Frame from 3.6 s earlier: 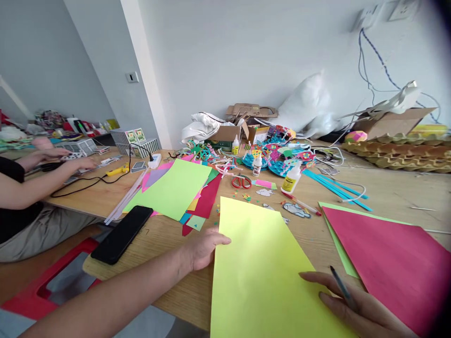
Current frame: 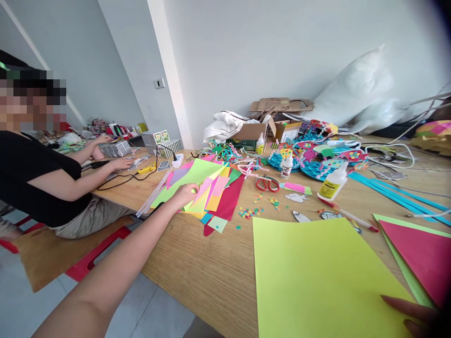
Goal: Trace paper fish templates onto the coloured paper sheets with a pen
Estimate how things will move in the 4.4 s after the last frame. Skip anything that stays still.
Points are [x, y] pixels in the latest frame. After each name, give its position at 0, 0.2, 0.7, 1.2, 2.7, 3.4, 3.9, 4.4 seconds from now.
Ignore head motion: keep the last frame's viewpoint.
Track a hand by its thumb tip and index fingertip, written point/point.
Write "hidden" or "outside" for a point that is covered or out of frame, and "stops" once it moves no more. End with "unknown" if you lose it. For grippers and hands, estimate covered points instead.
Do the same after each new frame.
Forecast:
yellow paper sheet: hidden hidden hidden [314, 290] [237, 261] [266, 278] [303, 276] [314, 286]
black-tipped pen: hidden hidden hidden outside [315, 211] [353, 209] [396, 234] hidden
slim paper fish template: [302, 218] [302, 218] [302, 218] hidden [307, 221] [336, 213] [361, 232] hidden
light green paper sheet: [192, 180] [196, 181] [205, 185] stops
left hand: [202, 194]/[200, 190] [204, 198]/[204, 197] [222, 219]/[228, 210] [257, 228]/[249, 206] [211, 232]/[211, 223] [238, 241]/[242, 235] [270, 226]/[276, 221] [247, 215]/[253, 201]

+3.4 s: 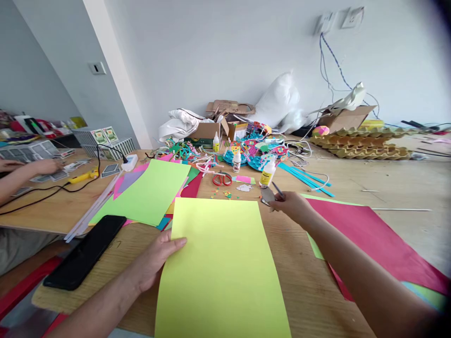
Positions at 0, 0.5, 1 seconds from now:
yellow paper sheet: [220, 268] [249, 255] [256, 260]
black-tipped pen: [279, 192] [300, 206] hidden
slim paper fish template: [268, 197] [281, 209] hidden
left hand: [191, 241]/[197, 234] [222, 219]/[227, 213] [203, 212]/[208, 198]
right hand: [269, 203]/[272, 207] [283, 216]/[280, 211] unknown

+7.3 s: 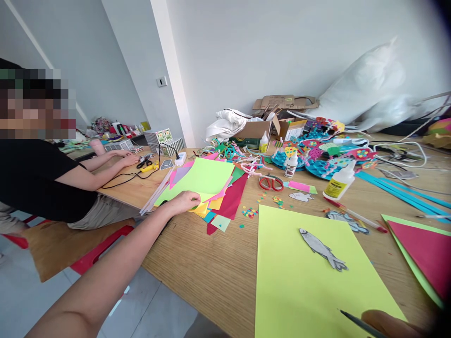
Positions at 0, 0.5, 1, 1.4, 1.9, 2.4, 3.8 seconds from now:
yellow paper sheet: [319, 277] [319, 277] [319, 277] [319, 277] [319, 277] [319, 277] [340, 293]
black-tipped pen: hidden outside [366, 331] [349, 257] [329, 248] [343, 247] [393, 264]
wide paper fish template: [340, 217] [340, 217] [340, 217] [340, 217] [340, 217] [340, 217] [343, 236]
left hand: [198, 203]/[199, 208] [203, 214]/[203, 213] [224, 224]/[233, 221] outside/[298, 319] outside [258, 281]/[277, 272] [283, 238]/[286, 217]

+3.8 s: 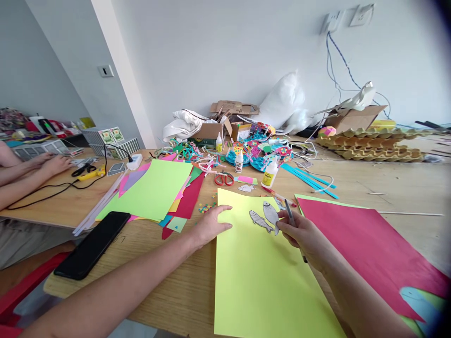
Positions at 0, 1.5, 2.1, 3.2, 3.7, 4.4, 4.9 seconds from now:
black-tipped pen: [295, 228] [243, 302] [241, 309] [243, 316] [301, 327] outside outside
wide paper fish template: [271, 215] [229, 287] [230, 296] [229, 294] [230, 296] [228, 293] [227, 293]
left hand: [229, 227]/[232, 208] [218, 251]/[227, 258] [227, 281]/[229, 285] [228, 291]/[230, 285] [227, 294]/[230, 285] [230, 297]/[231, 284] [223, 289]/[229, 283]
right hand: [274, 222]/[276, 216] [240, 312]/[227, 300] [241, 320]/[227, 305] [236, 321]/[230, 310] [294, 297]/[280, 278] [240, 321]/[231, 322] [238, 324]/[228, 321]

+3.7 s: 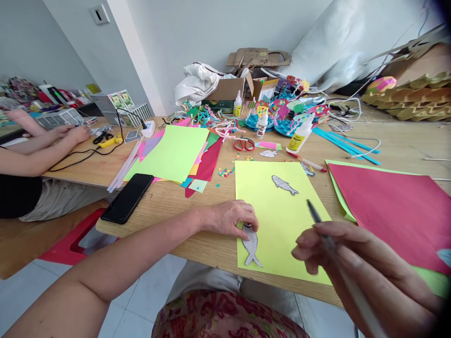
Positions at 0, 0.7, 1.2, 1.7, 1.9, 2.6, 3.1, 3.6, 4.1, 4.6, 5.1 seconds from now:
black-tipped pen: [340, 268] [281, 282] [276, 279] [294, 280] [312, 269] [293, 251] [290, 252] [286, 252] [285, 251] [282, 247] [281, 244]
left hand: [249, 242]/[253, 235] [254, 244]/[254, 235] [246, 238]/[252, 234] [245, 236]/[248, 236] [245, 236]/[247, 235] [246, 239]/[246, 235] [246, 239]/[246, 235] [247, 239]/[246, 234] [247, 234]/[246, 235] [243, 223]/[244, 234] [245, 223]/[245, 234]
right hand: [334, 244]/[318, 228] [264, 261]/[255, 261] [263, 263]/[253, 260] [268, 259]/[262, 263] [271, 247]/[267, 257] [262, 253]/[261, 257] [261, 252]/[259, 257] [257, 248]/[255, 252] [252, 244]/[251, 247] [252, 239]/[251, 243] [253, 236]/[251, 239]

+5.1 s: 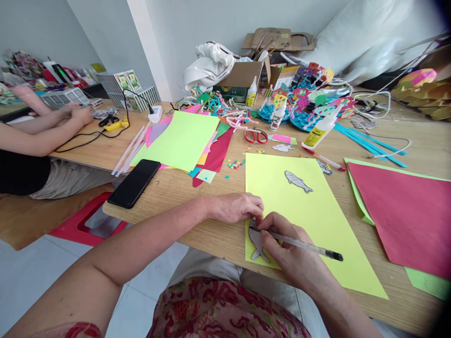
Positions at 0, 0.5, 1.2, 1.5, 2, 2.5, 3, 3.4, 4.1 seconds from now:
black-tipped pen: [296, 242] [303, 270] [304, 259] [299, 238] [303, 243] [303, 246] [285, 254] [284, 254] [296, 228]
left hand: [255, 217]/[255, 228] [250, 207]/[256, 217] [263, 270]/[266, 251] [259, 270]/[262, 248] [260, 276]/[264, 244] [259, 276]/[264, 246] [259, 275]/[263, 249] [258, 273]/[263, 249] [257, 272]/[263, 248]
right hand: [264, 231]/[262, 234] [271, 243]/[267, 245] [268, 234]/[266, 238] [264, 228]/[263, 231] [266, 230]/[265, 234] [266, 226]/[261, 229] [268, 235]/[253, 230] [266, 234]/[254, 230] [265, 229]/[261, 231]

